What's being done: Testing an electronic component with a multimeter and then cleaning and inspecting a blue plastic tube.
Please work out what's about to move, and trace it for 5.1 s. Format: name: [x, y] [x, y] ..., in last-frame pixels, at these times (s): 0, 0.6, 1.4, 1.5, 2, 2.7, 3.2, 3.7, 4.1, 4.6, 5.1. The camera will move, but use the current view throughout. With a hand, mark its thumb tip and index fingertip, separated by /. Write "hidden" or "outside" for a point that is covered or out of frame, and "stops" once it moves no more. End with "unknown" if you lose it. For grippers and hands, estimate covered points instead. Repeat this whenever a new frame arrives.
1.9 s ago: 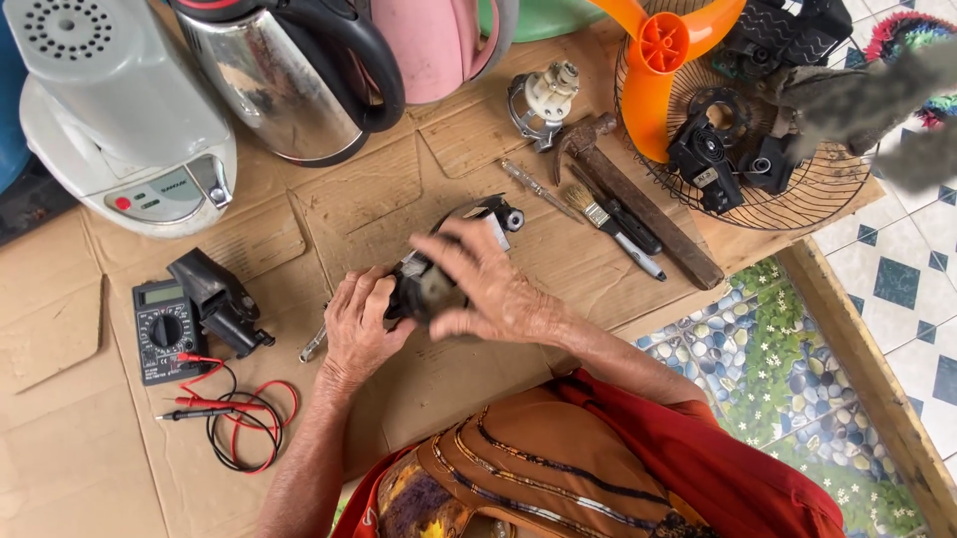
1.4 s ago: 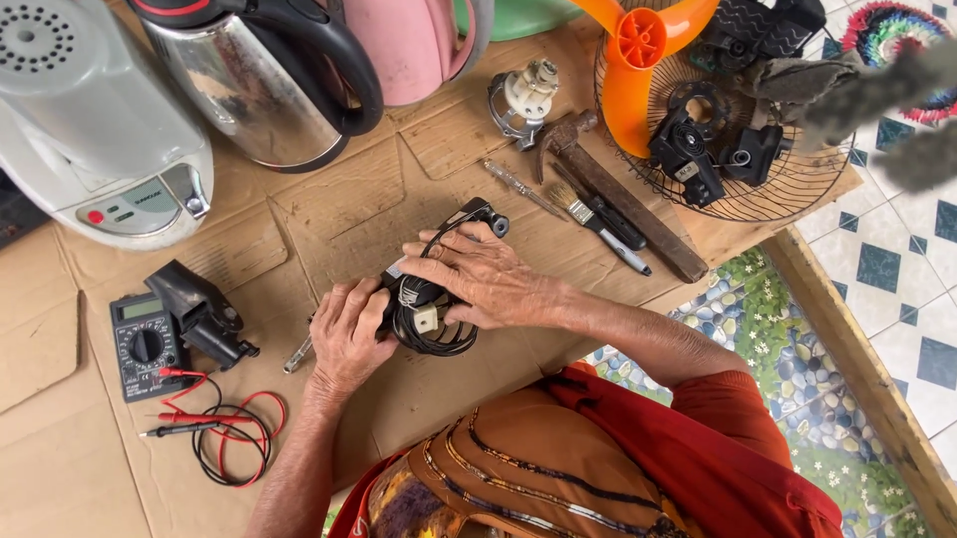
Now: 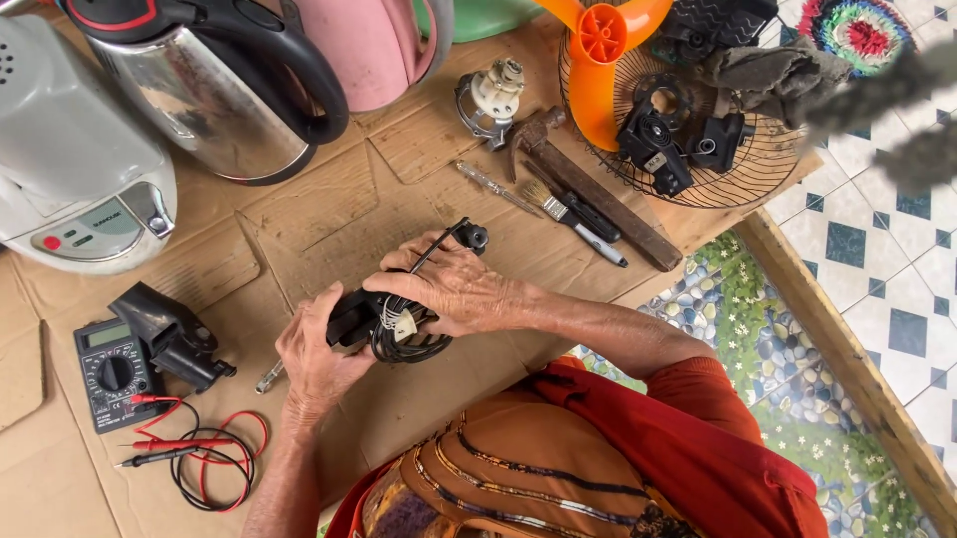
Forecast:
black fan switch housing with coiled power cord: [404, 306] [417, 255] [768, 104] [767, 103] [766, 87] [738, 108] [716, 126] stops
left hand: [380, 320]/[339, 283] [357, 332]/[292, 322] [350, 306]/[336, 288] [351, 306]/[342, 291] [361, 303]/[361, 296] [362, 304]/[364, 298] [358, 303]/[360, 300] [347, 217]/[331, 182] [361, 121]/[325, 59] [431, 105]/[417, 75] [476, 37]/outside
right hand: [416, 335]/[365, 283] [441, 272]/[428, 244] [753, 98]/[845, 43] [751, 99]/[841, 43] [781, 79]/[850, 43] [746, 80]/[800, 47] [710, 95]/[744, 83] [609, 237]/[636, 217] [616, 253]/[647, 222] [620, 249]/[634, 205] [622, 253]/[637, 206]

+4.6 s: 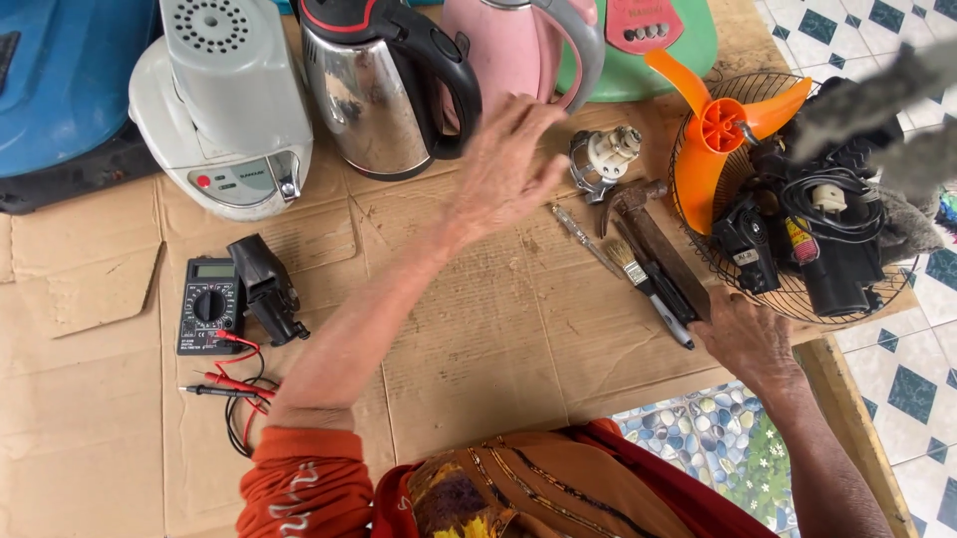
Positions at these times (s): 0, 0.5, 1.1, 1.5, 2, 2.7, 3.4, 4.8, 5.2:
pink kettle with grey handle: [516, 57] [516, 57] [523, 53] [560, 63] [479, 213] outside [36, 200] [33, 221] [33, 221]
claw hammer with wooden handle: [662, 257] [662, 257] [662, 257] [662, 257] [662, 257] [687, 260] [681, 281] outside outside
left hand: [569, 151]/[563, 122] [619, 102]/[575, 46] [603, 87]/[580, 70] [637, 117]/[602, 62] [445, 277]/[447, 241] outside outside/[9, 255] [450, 309]/[449, 300] [441, 307]/[447, 302]
right hand: [689, 327]/[714, 289] [690, 331]/[717, 291] [693, 331]/[720, 296] [695, 330]/[719, 296] [697, 336]/[717, 295] [724, 322]/[721, 324] [716, 350]/[709, 351] outside [473, 21]/[474, 29]

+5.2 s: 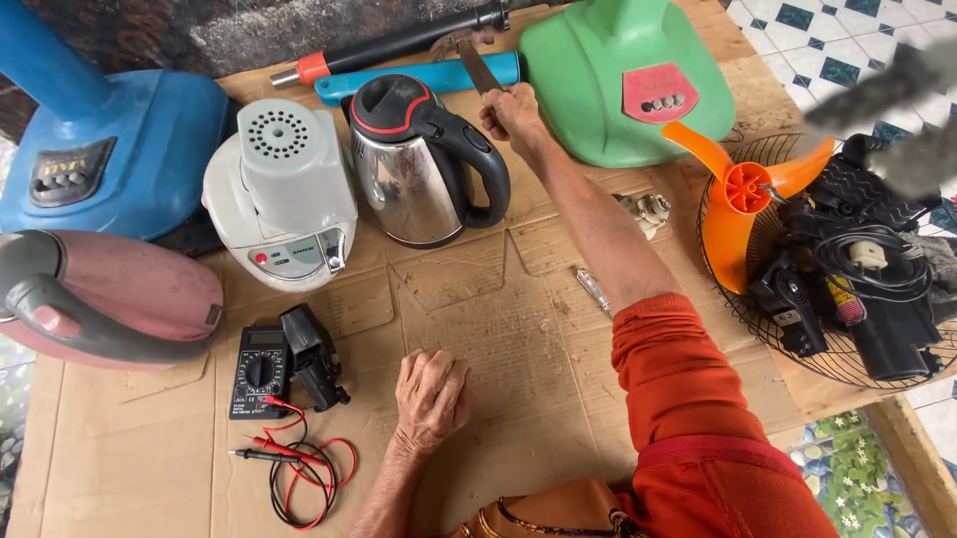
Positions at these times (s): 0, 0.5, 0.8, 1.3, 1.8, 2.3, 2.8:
claw hammer with wooden handle: [481, 78] [509, 107] [495, 49] [429, 39] [464, 62] [529, 127] [586, 98]
blue plastic tube: [422, 78] [422, 78] [422, 78] [422, 78] [422, 78] [479, 164] [480, 170]
black pole with orange collar: [396, 43] [396, 43] [396, 43] [396, 43] [400, 68] [438, 121] [461, 124]
right hand: [486, 102]/[487, 109] [528, 123]/[527, 125] [523, 88]/[528, 67] [483, 61]/[471, 47] [508, 99]/[503, 87] [552, 146]/[559, 148] [614, 141]/[623, 128]

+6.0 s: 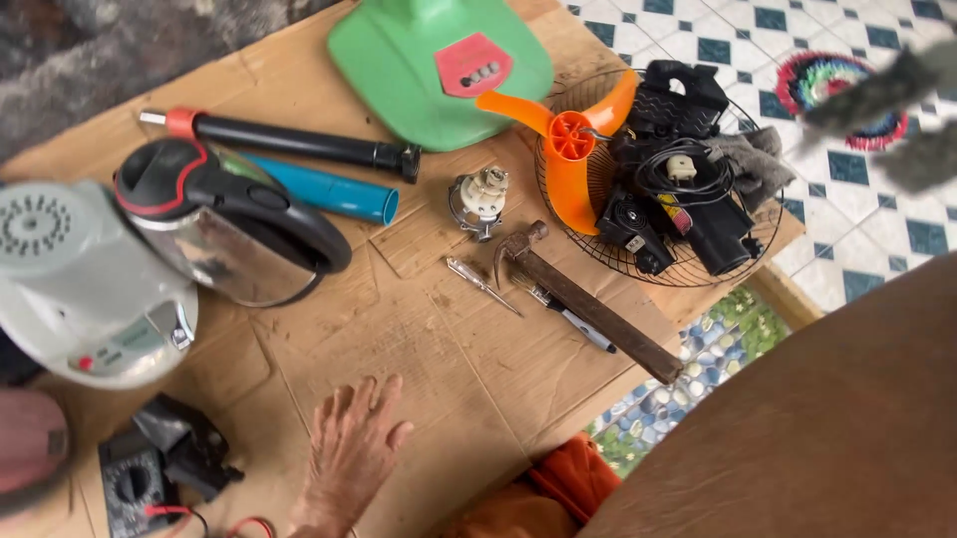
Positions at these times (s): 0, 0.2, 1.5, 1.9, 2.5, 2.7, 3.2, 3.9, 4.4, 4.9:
blue plastic tube: [307, 185] [307, 185] [366, 186] [391, 200] [377, 348] [352, 366] [311, 377] [171, 494] [236, 458] [237, 460]
left hand: [406, 426]/[395, 378] [409, 416]/[410, 375] [392, 371]/[382, 363] [392, 371]/[384, 362] [323, 409]/[285, 359] [287, 416]/[266, 370] [306, 416]/[227, 410] [249, 460]/[125, 488] [303, 442]/[224, 430] [304, 432]/[205, 447]

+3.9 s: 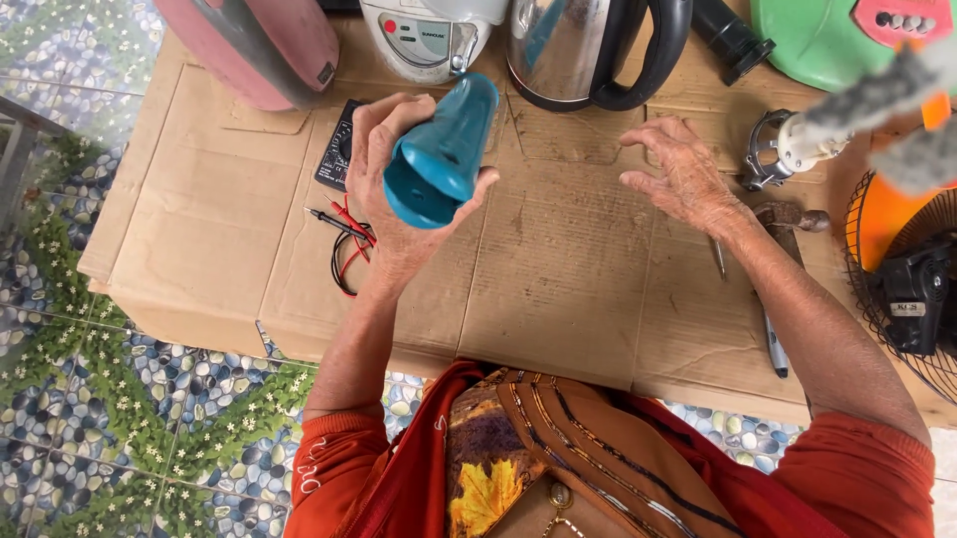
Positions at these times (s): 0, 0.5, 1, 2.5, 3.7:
blue plastic tube: [449, 143] [517, 151] [506, 157] [551, 182] [540, 180]
left hand: [502, 169]/[429, 110] [553, 187]/[511, 127] [548, 184]/[487, 130] [532, 154]/[533, 145] [508, 142]/[526, 141]
right hand: [625, 180]/[623, 143] [593, 163]/[588, 133] [571, 206]/[559, 175] [587, 292]/[623, 246] [647, 36]/outside

